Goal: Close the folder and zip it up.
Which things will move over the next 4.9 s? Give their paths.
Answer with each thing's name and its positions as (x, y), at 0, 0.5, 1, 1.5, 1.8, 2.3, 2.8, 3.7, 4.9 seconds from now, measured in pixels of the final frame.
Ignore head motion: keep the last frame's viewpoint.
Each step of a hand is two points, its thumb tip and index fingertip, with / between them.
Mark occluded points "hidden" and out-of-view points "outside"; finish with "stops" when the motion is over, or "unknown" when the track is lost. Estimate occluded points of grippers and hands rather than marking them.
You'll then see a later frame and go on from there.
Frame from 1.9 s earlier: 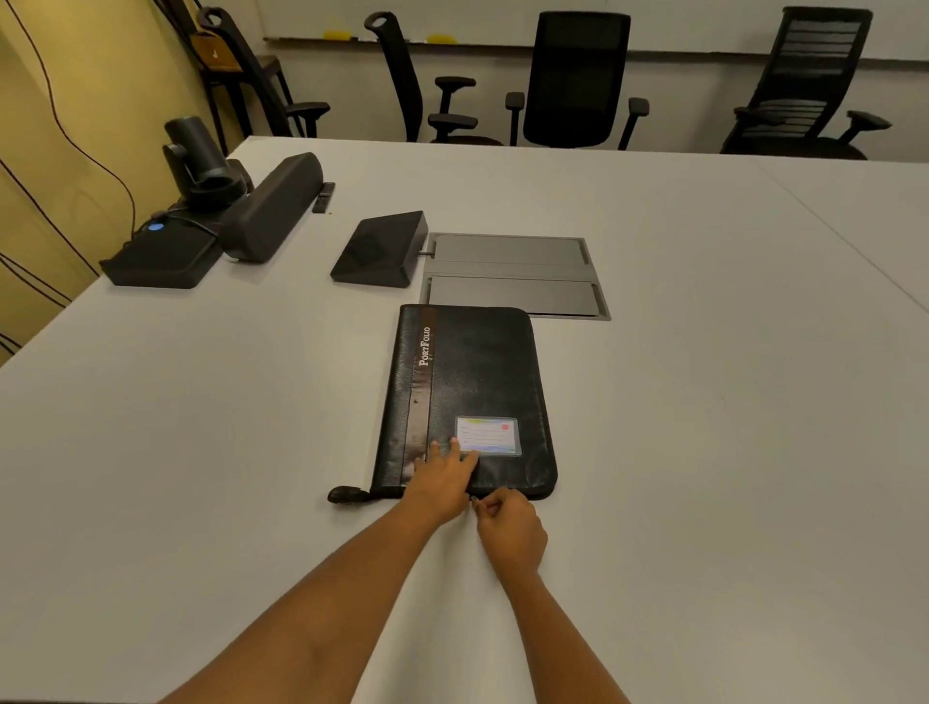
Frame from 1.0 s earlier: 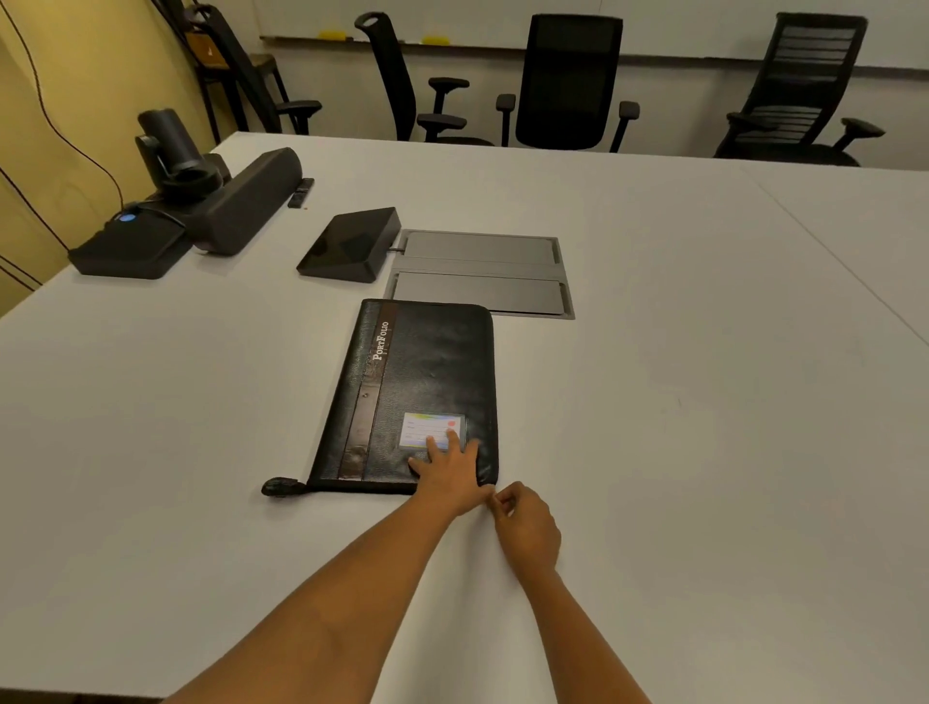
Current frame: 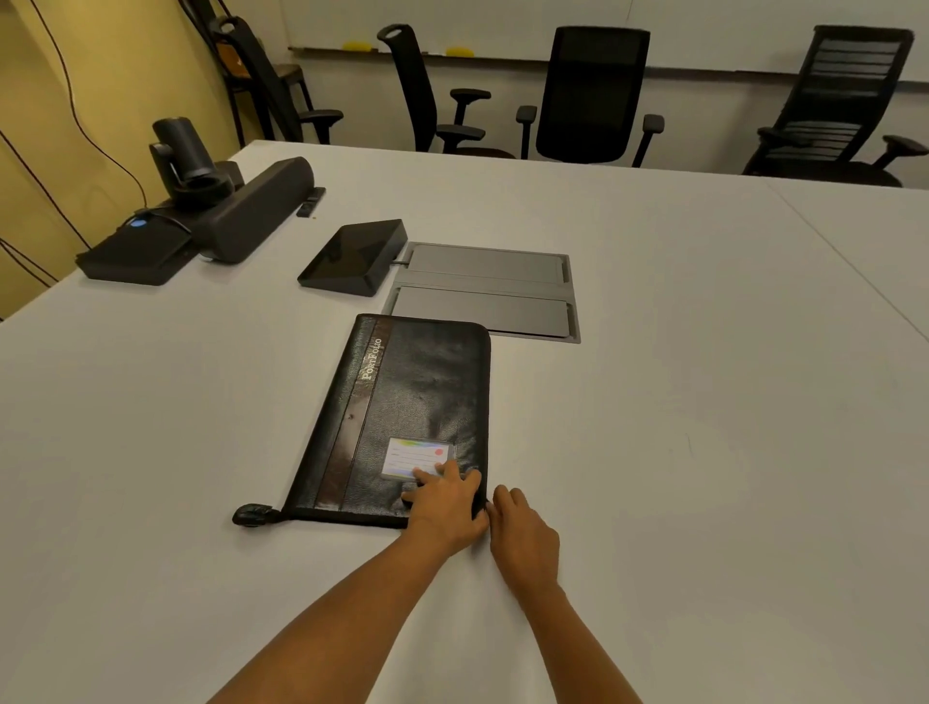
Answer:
left hand: (481, 509)/(468, 476) (477, 508)/(466, 484) (468, 507)/(460, 490) (472, 507)/(459, 488) (474, 505)/(460, 485) (481, 416)/(451, 389) (492, 416)/(445, 380) (494, 388)/(493, 389) (497, 375)/(494, 377)
right hand: (492, 498)/(498, 506) (498, 498)/(501, 505) (504, 463)/(509, 466) (506, 458)/(510, 459) (502, 448)/(508, 453) (494, 446)/(508, 454) (498, 421)/(507, 430) (493, 411)/(497, 438) (485, 407)/(487, 427)

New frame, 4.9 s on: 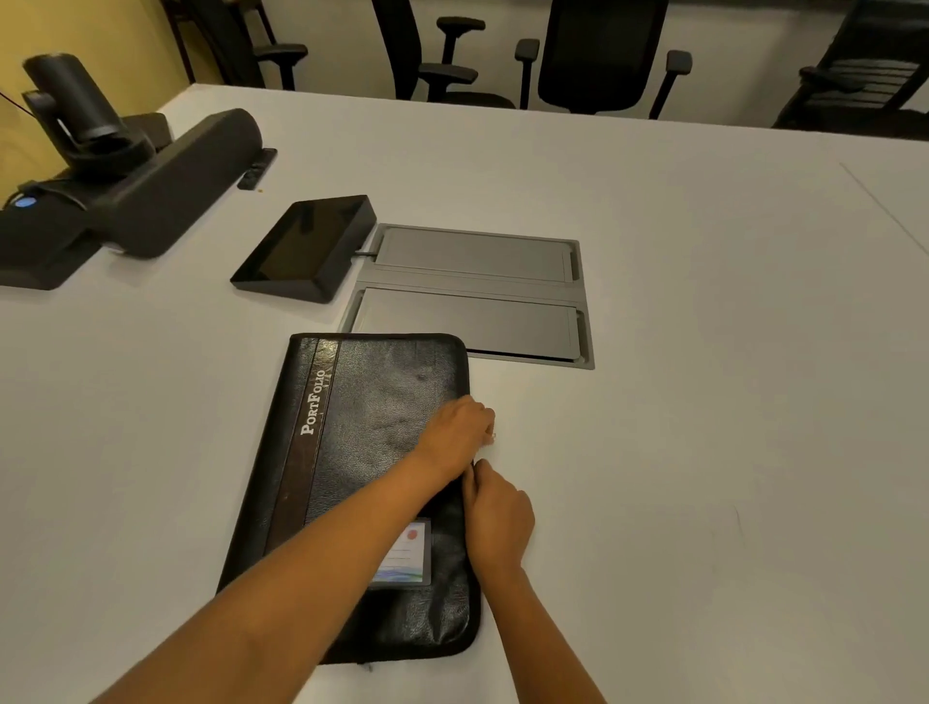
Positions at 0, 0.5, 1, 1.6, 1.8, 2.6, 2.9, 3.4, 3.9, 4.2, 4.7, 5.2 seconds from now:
left hand: (487, 424)/(483, 423) (458, 459)/(475, 451) (475, 434)/(480, 426) (483, 434)/(481, 418) (479, 469)/(461, 403) (471, 458)/(474, 430) (469, 458)/(472, 431) (471, 474)/(474, 430) (479, 377)/(477, 374) (481, 369)/(473, 372) (473, 342)/(472, 340) (476, 347)/(478, 335)
right hand: (470, 472)/(472, 500) (473, 468)/(473, 498) (475, 470)/(471, 497) (482, 436)/(478, 428) (482, 436)/(482, 437) (488, 471)/(486, 482) (492, 434)/(492, 441) (491, 390)/(494, 391) (495, 390)/(499, 384) (461, 412)/(472, 422) (460, 405)/(471, 423) (470, 383)/(474, 388)

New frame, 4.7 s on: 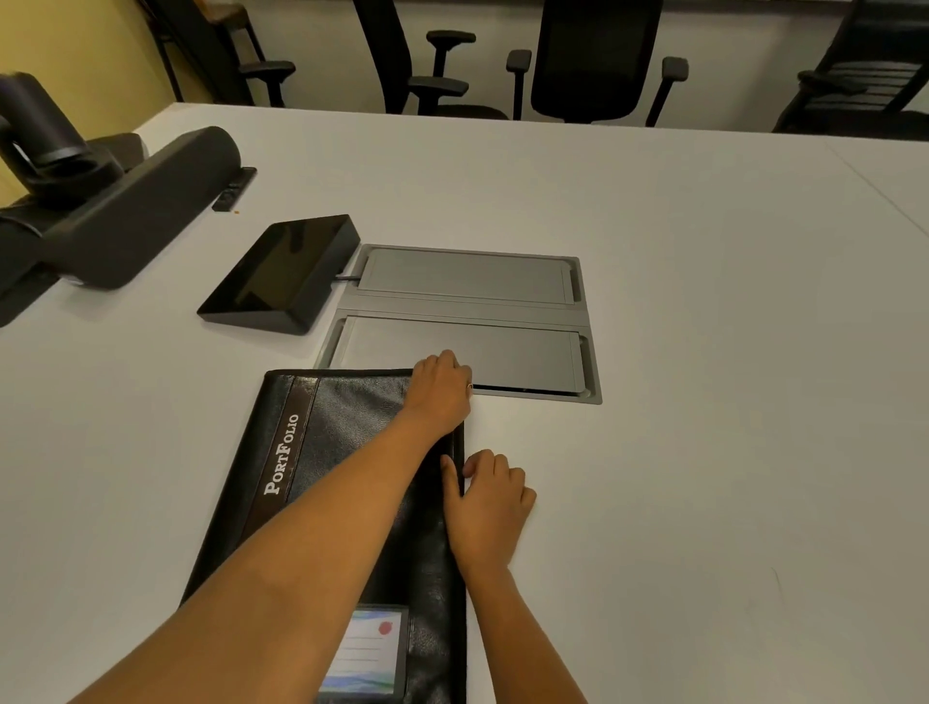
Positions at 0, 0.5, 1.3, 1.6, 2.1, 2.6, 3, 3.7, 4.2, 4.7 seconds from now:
black leather zip portfolio folder: (331, 550) (331, 550) (333, 548) (330, 547) (334, 557) (335, 558) (342, 555) (339, 557) (343, 557) (349, 557)
left hand: (465, 378)/(463, 373) (468, 382)/(470, 368) (461, 390)/(466, 384) (468, 369)/(459, 364) (486, 388)/(481, 390) (480, 391)/(468, 386) (484, 391)/(476, 389) (469, 386)/(472, 384) (402, 357)/(393, 367) (376, 359)/(375, 364)
right hand: (449, 454)/(463, 473) (461, 426)/(466, 429) (445, 435)/(462, 443) (442, 431)/(461, 441) (476, 412)/(493, 392) (481, 411)/(478, 407) (486, 387)/(480, 384) (488, 398)/(484, 412) (461, 396)/(472, 399) (432, 382)/(444, 376)

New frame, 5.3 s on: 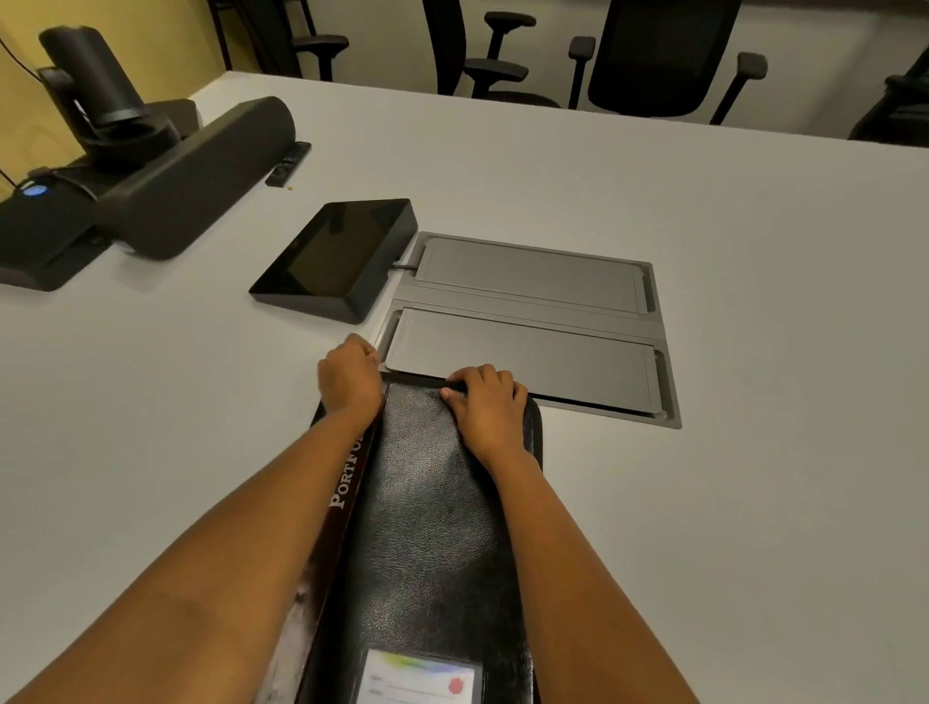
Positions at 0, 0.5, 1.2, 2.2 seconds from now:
left hand: (365, 353)/(365, 356) (340, 361)/(330, 337) (335, 539)/(341, 454) outside/(218, 700)
right hand: (445, 383)/(451, 373) (461, 390)/(467, 375) (481, 552)/(516, 473) outside

